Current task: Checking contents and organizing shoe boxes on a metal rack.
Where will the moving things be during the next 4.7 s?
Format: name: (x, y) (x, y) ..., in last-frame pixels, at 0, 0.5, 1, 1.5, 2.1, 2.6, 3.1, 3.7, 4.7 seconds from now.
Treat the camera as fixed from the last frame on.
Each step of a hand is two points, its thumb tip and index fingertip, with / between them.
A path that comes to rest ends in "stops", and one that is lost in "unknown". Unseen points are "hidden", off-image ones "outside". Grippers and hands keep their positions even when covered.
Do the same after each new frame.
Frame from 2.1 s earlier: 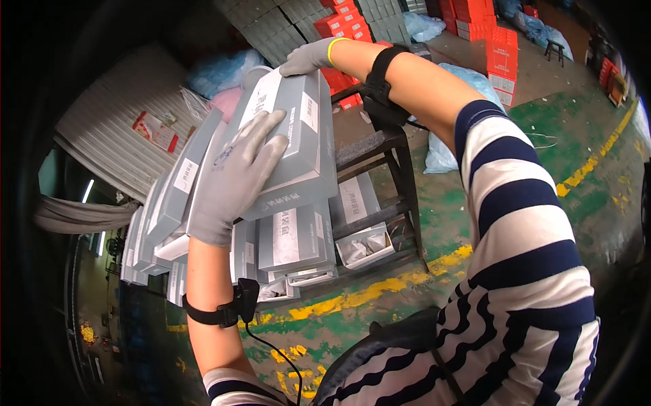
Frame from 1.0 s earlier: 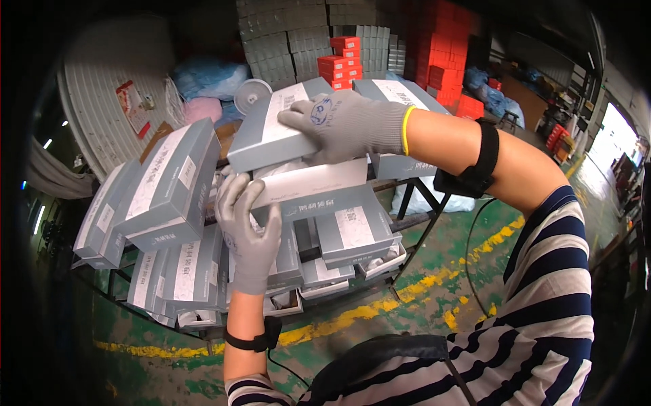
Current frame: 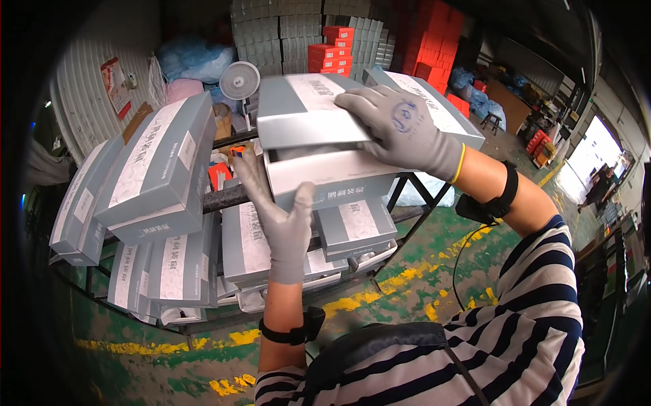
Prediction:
grey shoe box with white stripe: (320, 137) (319, 132) (314, 135) (326, 133) (315, 135) (315, 155) (315, 155) (315, 155) hidden
grey shoe box with white stripe: hidden hidden hidden hidden hidden hidden (134, 302) (134, 302) (141, 286)
left hand: (307, 186)/(231, 158) (316, 179)/(250, 136) (293, 171)/(254, 134) (289, 159)/(294, 141) (274, 153)/(283, 138) (265, 311)/(265, 301) (226, 374)/(231, 368) (156, 347)/(160, 344) (142, 317)/(148, 317)
right hand: (354, 145)/(340, 107) (352, 168)/(343, 119) (354, 175)/(342, 124) (375, 174)/(373, 116) (363, 154)/(373, 131) (339, 325)/(338, 323) (261, 377)/(260, 374) (158, 366)/(152, 356) (150, 315)/(141, 296)

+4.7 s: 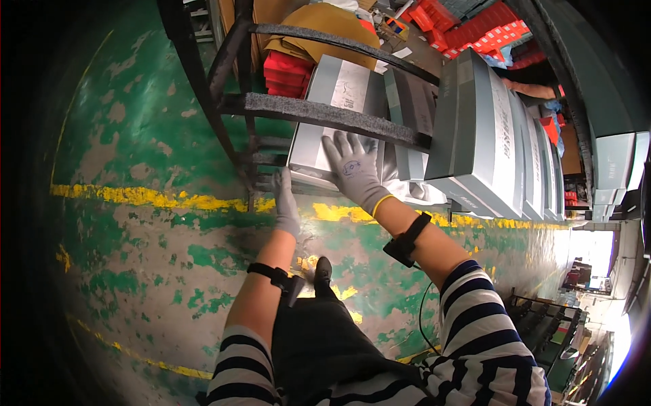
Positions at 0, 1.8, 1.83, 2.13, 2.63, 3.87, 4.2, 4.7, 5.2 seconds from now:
grey shoe box with white stripe: (338, 120) (314, 135) (312, 135) (323, 135) (318, 133) (311, 127) (314, 127) (315, 125) (325, 125)
left hand: (292, 169)/(284, 166) (300, 197)/(277, 191) (299, 197)/(278, 190) (304, 196)/(285, 188) (295, 189)/(281, 183) (273, 159)/(268, 165) (268, 152)/(265, 154) (260, 149)/(259, 151) (334, 140)/(320, 121)
right hand: (333, 173)/(332, 136) (314, 183)/(303, 147) (315, 184)/(304, 147) (334, 156)/(319, 124) (306, 189)/(295, 156) (340, 158)/(341, 160) (331, 162)/(343, 173) (331, 158)/(342, 167) (309, 167)/(334, 174)

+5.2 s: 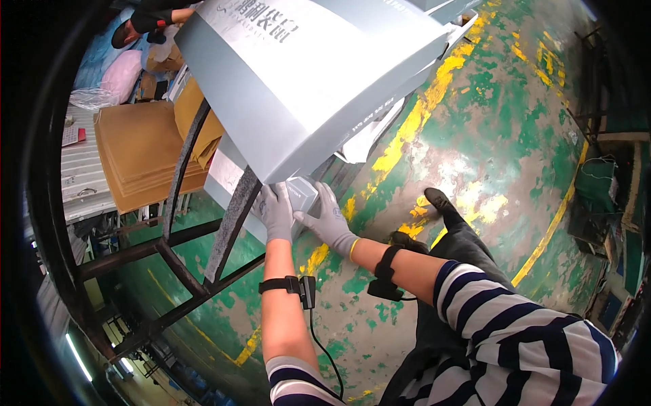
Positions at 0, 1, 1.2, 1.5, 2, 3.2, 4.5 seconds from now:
grey shoe box with white stripe: (259, 191) (257, 196) (252, 207) (277, 210) (280, 202) (278, 199) (274, 208)
left hand: (282, 178)/(265, 174) (249, 201)/(256, 198) (245, 214)/(241, 215) (288, 205)/(267, 177) (314, 207)/(295, 167) (318, 192)/(311, 171) (254, 209)/(255, 208)
right hand: (295, 214)/(322, 180) (296, 197)/(310, 179) (297, 209)/(303, 184) (326, 175)/(315, 184) (324, 182)/(310, 191) (327, 178)/(311, 184) (316, 204)/(312, 187)

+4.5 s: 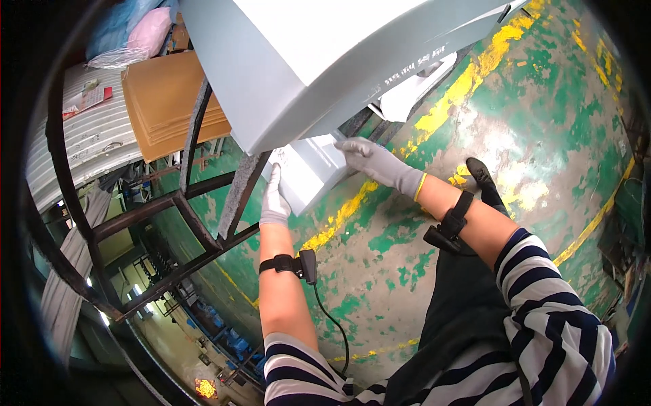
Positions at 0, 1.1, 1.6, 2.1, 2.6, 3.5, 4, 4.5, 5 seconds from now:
grey shoe box with white stripe: (300, 162) (280, 163) (293, 154) (286, 136) (276, 155) (299, 176) stops
grey shoe box with white tissue paper: (412, 91) (412, 91) (412, 91) (412, 91) (412, 91) (360, 50) (347, 63) (360, 59) (368, 82)
left hand: (277, 163)/(281, 161) (332, 192)/(345, 160) (335, 181)/(340, 158) (294, 154)/(271, 156) (307, 166)/(282, 173) (422, 80)/(413, 67) (419, 82)/(417, 77) (428, 82)/(429, 70) (375, 100)/(372, 105)
right hand: (344, 163)/(342, 144) (326, 162)/(334, 160) (332, 154)/(346, 150) (332, 154)/(329, 109) (440, 102)/(416, 92) (413, 42)/(406, 29) (398, 44)/(391, 42) (420, 54)/(403, 45) (427, 84)/(383, 69)

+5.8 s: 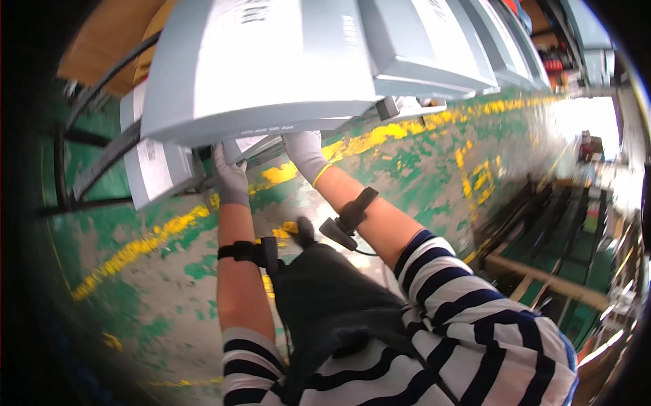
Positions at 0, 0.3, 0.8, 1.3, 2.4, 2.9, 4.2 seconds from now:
grey shoe box with white tissue paper: (254, 145) (270, 144) (282, 111) hidden (264, 122) (266, 118) (256, 140)
left hand: (215, 144)/(220, 135) (217, 140)/(220, 131) (200, 136)/(202, 127) (208, 131)/(206, 123) (177, 124)/(191, 117) (190, 125)/(190, 120) (214, 135)/(203, 129)
right hand: (283, 131)/(286, 127) (312, 129)/(322, 119) (285, 120)/(287, 121) (275, 110)/(284, 108) (272, 120)/(275, 109) (267, 113)/(278, 109) (272, 104)/(283, 107)

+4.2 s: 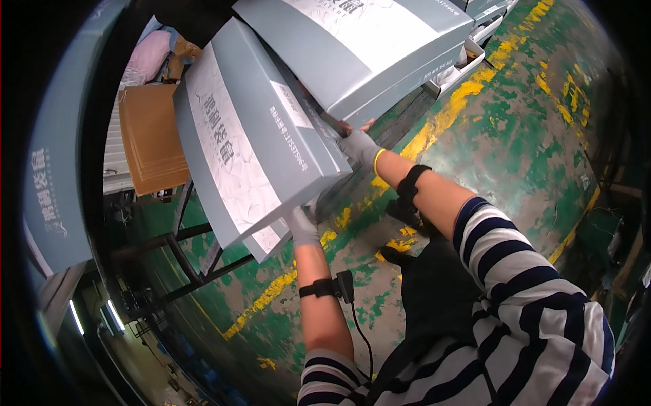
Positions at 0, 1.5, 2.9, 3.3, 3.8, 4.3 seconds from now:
grey shoe box with white tissue paper: (328, 183) (330, 190) (291, 156) (288, 155) (299, 147) (302, 154)
left hand: (295, 191)/(286, 188) (302, 195)/(303, 194) (328, 185)/(308, 185) (327, 177)/(307, 179) (338, 180)/(319, 174) (329, 188)/(318, 185)
right hand: (329, 143)/(342, 137) (335, 147)/(345, 134) (338, 153)/(333, 151) (325, 163)/(321, 158) (364, 136)/(356, 126) (348, 162)/(339, 147)

